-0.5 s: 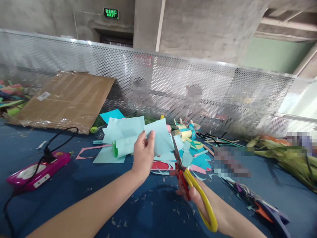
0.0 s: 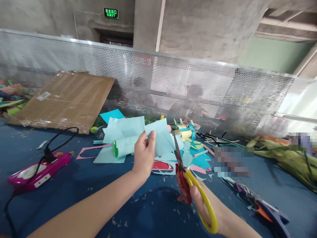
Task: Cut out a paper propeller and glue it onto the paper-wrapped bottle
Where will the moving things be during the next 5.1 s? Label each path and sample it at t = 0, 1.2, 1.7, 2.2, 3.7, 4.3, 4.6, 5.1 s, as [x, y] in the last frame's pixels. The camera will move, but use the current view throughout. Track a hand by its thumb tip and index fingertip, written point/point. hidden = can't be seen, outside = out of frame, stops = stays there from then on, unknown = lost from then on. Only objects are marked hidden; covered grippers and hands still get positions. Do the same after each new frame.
scissors with yellow and red handles: [187, 178] [187, 178] [187, 177] hidden [191, 176] [190, 174] [191, 174] [194, 173]
small light blue paper square: [160, 138] [159, 137] [159, 136] [165, 141] [166, 141] [168, 143] [173, 146] [173, 146]
left hand: [157, 131]/[158, 135] [156, 131]/[158, 136] [155, 130]/[157, 133] [161, 134]/[160, 142] [162, 134]/[161, 144] [165, 135]/[165, 142] [170, 138]/[169, 148] [170, 138]/[172, 141]

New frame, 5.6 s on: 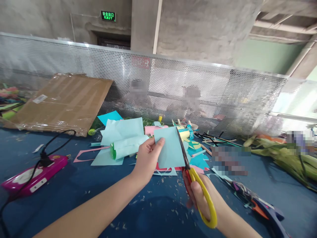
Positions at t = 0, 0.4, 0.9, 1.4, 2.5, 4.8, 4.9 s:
scissors with yellow and red handles: [190, 173] [192, 171] [193, 171] [199, 156] [196, 172] [194, 177] [193, 177]
small light blue paper square: [169, 147] [172, 151] [172, 150] [170, 156] [158, 148] [156, 151] [156, 150]
left hand: [166, 138]/[168, 142] [169, 142]/[170, 147] [171, 141]/[170, 148] [171, 145]/[172, 148] [156, 141]/[158, 140] [153, 140]/[151, 145] [153, 139]/[152, 145]
right hand: [189, 181]/[184, 186] [189, 180]/[184, 184] [189, 178]/[185, 182] [203, 151]/[196, 170] [208, 160]/[191, 193] [207, 165]/[191, 202] [206, 165]/[189, 202]

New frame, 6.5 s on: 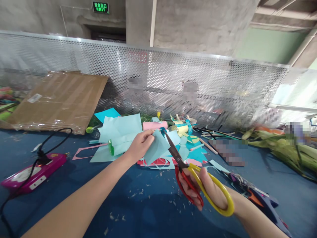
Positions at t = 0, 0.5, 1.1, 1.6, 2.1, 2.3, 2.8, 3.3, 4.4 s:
small light blue paper square: [156, 147] [156, 147] [157, 146] [157, 147] [161, 151] [161, 152] [160, 151] stops
left hand: [154, 137]/[154, 142] [153, 137]/[154, 143] [153, 136]/[154, 142] [154, 137]/[154, 143] [159, 141]/[159, 147] [159, 141]/[159, 147] [158, 140]/[160, 146] [158, 141]/[159, 147] [158, 141]/[157, 147]
right hand: [199, 165]/[188, 189] [200, 165]/[188, 188] [200, 166]/[186, 188] [201, 167]/[189, 192] [203, 166]/[185, 188] [206, 167]/[186, 187] [202, 167]/[188, 188] [199, 167]/[189, 191] [202, 168]/[188, 190]

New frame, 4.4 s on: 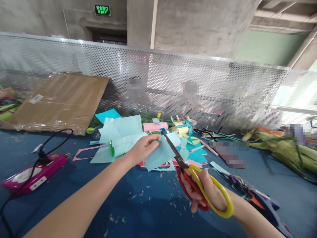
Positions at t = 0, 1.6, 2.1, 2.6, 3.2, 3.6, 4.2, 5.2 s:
scissors with yellow and red handles: [188, 171] hidden [200, 156] [204, 157] stops
small light blue paper square: [158, 153] [164, 161] [172, 173] [179, 174] [187, 190] [186, 186] [186, 184] [184, 183]
small light blue paper square: hidden hidden [181, 156] [166, 161] stops
left hand: [159, 142]/[158, 148] [164, 150]/[164, 154] [175, 162]/[171, 159] [166, 157]/[162, 159] [187, 216]/[184, 202] [183, 204]/[182, 204] [181, 200]/[182, 200] [179, 200]/[180, 206]

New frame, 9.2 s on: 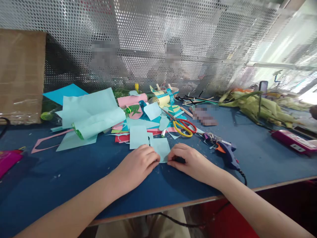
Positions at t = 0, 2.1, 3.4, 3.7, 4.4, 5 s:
right hand: [170, 162]/[170, 164] [194, 200]/[193, 185] [169, 161]/[165, 164] [170, 160]/[165, 164] [171, 158]/[167, 162] [170, 156]/[168, 160]

